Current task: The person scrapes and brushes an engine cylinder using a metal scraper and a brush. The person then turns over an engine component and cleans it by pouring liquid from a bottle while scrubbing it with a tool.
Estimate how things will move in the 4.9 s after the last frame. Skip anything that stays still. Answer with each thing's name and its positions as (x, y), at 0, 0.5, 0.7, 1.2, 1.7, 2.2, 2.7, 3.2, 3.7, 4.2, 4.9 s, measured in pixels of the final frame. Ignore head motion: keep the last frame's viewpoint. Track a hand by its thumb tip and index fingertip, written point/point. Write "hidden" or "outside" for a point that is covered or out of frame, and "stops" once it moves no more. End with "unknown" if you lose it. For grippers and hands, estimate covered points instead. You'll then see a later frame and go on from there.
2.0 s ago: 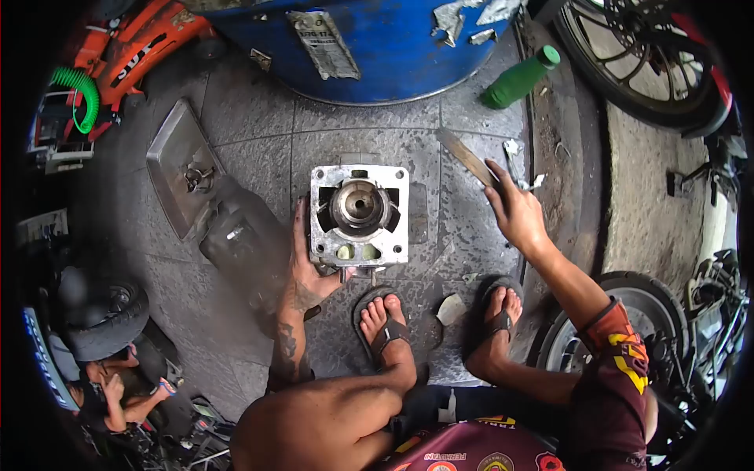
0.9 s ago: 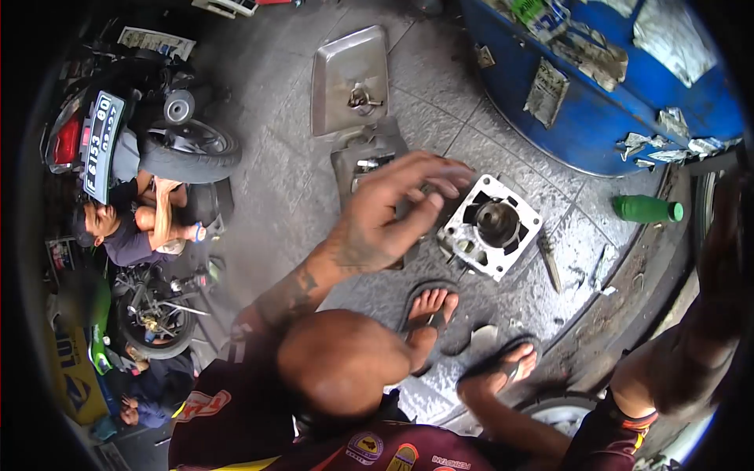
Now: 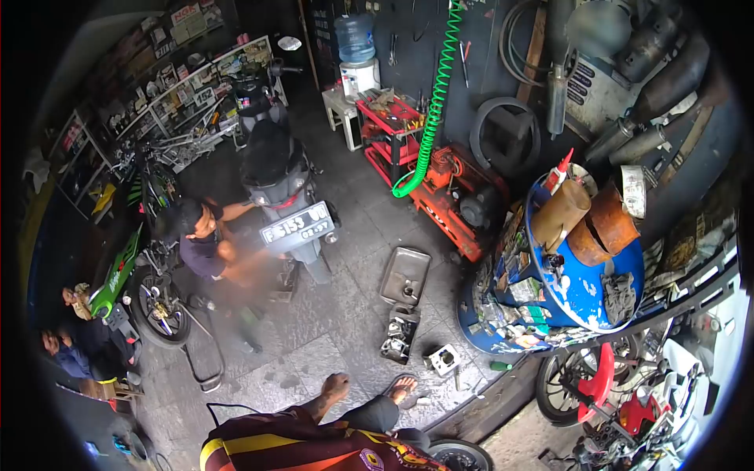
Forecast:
left hand: (349, 381)/(348, 380) (313, 372)/(311, 372) (299, 360)/(298, 362) (292, 308)/(294, 306) (348, 247)/(351, 242) (364, 196)/(366, 193) unknown
right hand: (456, 441)/(447, 447) (435, 456)/(423, 461) (412, 466)/(406, 469) (382, 421)/(373, 428) (449, 303)/(445, 311) (384, 27)/(392, 22) unknown

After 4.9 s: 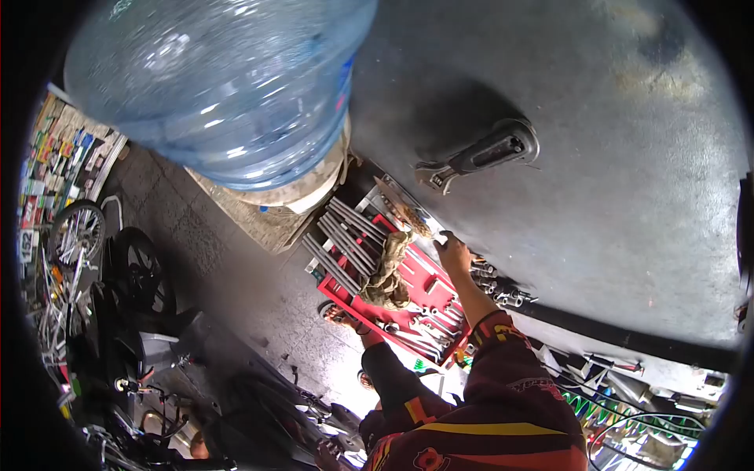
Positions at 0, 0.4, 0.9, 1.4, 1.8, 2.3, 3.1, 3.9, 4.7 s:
left hand: (328, 436)/(326, 432) (321, 434)/(319, 430) (326, 435)/(324, 432) (334, 439)/(332, 436) (339, 441)/(337, 438) (341, 445)/(340, 441) (354, 445)/(351, 441) (456, 438)/(456, 432) (483, 451)/(482, 446)
right hand: (436, 241)/(443, 232) (424, 240)/(434, 231) (425, 208)/(423, 205) (418, 209)/(415, 207) (412, 207)/(410, 205) (398, 199)/(396, 189) (361, 230)/(359, 215) (342, 436)/(342, 421) outside

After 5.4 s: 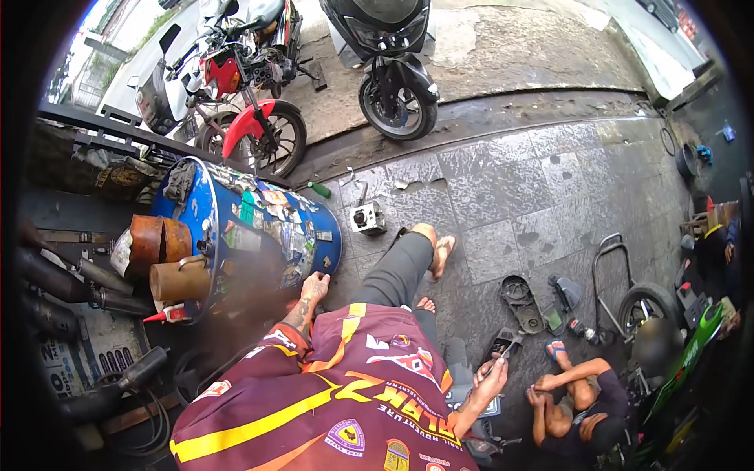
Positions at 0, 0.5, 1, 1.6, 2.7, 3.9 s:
thin metal scraper: (509, 350) (509, 157) (400, 102) (350, 184) hidden (343, 189)
left hand: (328, 275)/(324, 277) (373, 182)/(373, 186) (412, 264)/(421, 269) (398, 229)/(408, 229) (383, 234)/(376, 221) (387, 229)/(368, 227)
right hand: (504, 357)/(496, 354) (510, 160)/(506, 162) (397, 106)/(409, 105) (349, 187)/(354, 181) (352, 232)/(349, 228) (360, 188)/(345, 194)

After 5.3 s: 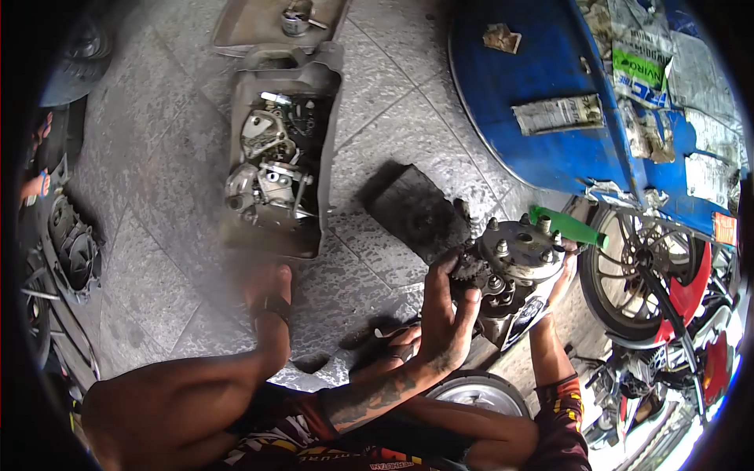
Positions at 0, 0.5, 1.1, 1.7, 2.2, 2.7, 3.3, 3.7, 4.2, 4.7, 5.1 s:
silver engine cylinder: (504, 277) (455, 237) (472, 236) (495, 234) (497, 239) (492, 232) (449, 219) stops
thin metal scraper: hidden hidden hidden hidden hidden hidden hidden (529, 202) (409, 301) (372, 285) hidden
left hand: (476, 288)/(458, 252) (389, 203)/(405, 212) (447, 206)/(435, 197) (510, 275)/(480, 222) (522, 285)/(522, 244) (519, 266)/(498, 213) (397, 208)/(389, 186) (380, 211)/(367, 174) (513, 250)/(536, 215) (267, 150)/(267, 107) (301, 133)/(304, 94)
right hand: (569, 251)/(557, 243) (524, 206)/(512, 207) (518, 215)/(514, 207) (514, 229)/(516, 215) (513, 227)/(516, 214) (506, 215)/(511, 202) (504, 201)/(502, 188) (529, 207)/(528, 206) (422, 314)/(412, 305) (376, 313)/(367, 292) (345, 297)/(353, 273)

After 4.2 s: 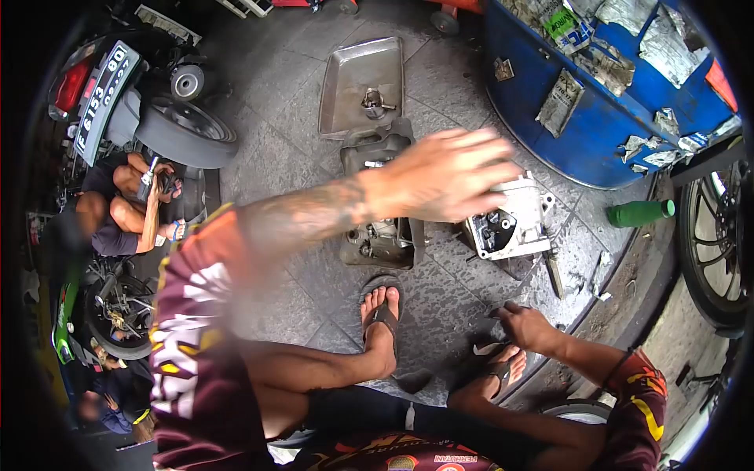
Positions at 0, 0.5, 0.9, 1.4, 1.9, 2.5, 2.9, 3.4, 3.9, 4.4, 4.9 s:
thin metal scraper: (498, 312) (468, 302) hidden hidden hidden hidden hidden hidden hidden hidden (475, 317)
cut-open plastic jug of engine parts: (382, 218) (382, 218) (382, 218) (382, 202) (385, 206) stops
left hand: (503, 199)/(513, 170) (367, 191)/(364, 166) (395, 185)/(393, 158) (378, 217)/(386, 211) (388, 192)/(390, 191) (232, 149)/(207, 150) (175, 113)/(138, 146) (163, 112)/(147, 136) (171, 123)/(138, 148) (187, 129)/(152, 152) (214, 151)/(198, 150)
right hand: (509, 323)/(502, 317) (470, 326)/(464, 310) (432, 296)/(439, 278) (412, 262)/(428, 230) (436, 259)/(440, 228) (331, 197)/(327, 178) (339, 198)/(341, 180) (287, 210)/(291, 201) (200, 129)/(207, 111) (210, 138)/(214, 123) (553, 153)/(551, 151)

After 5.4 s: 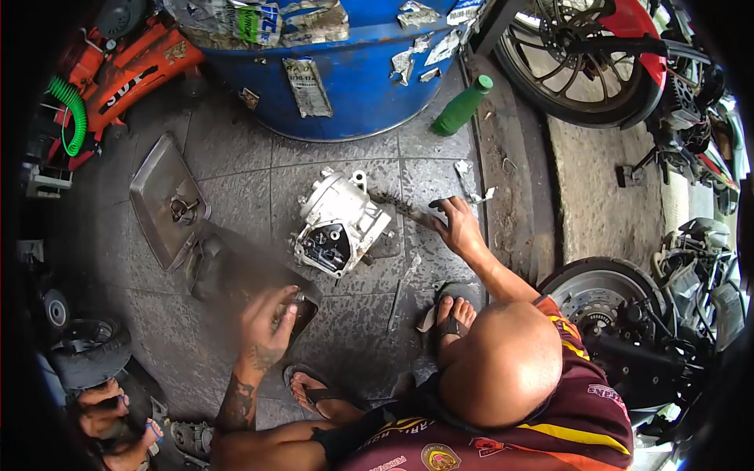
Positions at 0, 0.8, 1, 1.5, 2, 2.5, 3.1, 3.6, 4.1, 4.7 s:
silver engine cylinder: (341, 225) (341, 225) (341, 225) (341, 225) (341, 225) (341, 225) (341, 225) (338, 225) (353, 221) (326, 239)
left hand: (294, 308)/(293, 291) (362, 337)/(355, 330) (352, 332)/(346, 322) (369, 340)/(363, 329) (359, 348)/(355, 337) (293, 335)/(294, 323) (205, 229)/(218, 223) (297, 228)/(295, 219) (320, 200)/(315, 196) (290, 229)/(285, 211)
right hand: (436, 219)/(437, 205) (414, 289)/(402, 285) (410, 282)/(398, 275) (429, 317)/(422, 305) (435, 312)/(421, 299) (450, 230)/(441, 225) (394, 214)/(404, 204) (394, 222)/(398, 210) (385, 221)/(381, 200) (353, 226)/(354, 200)

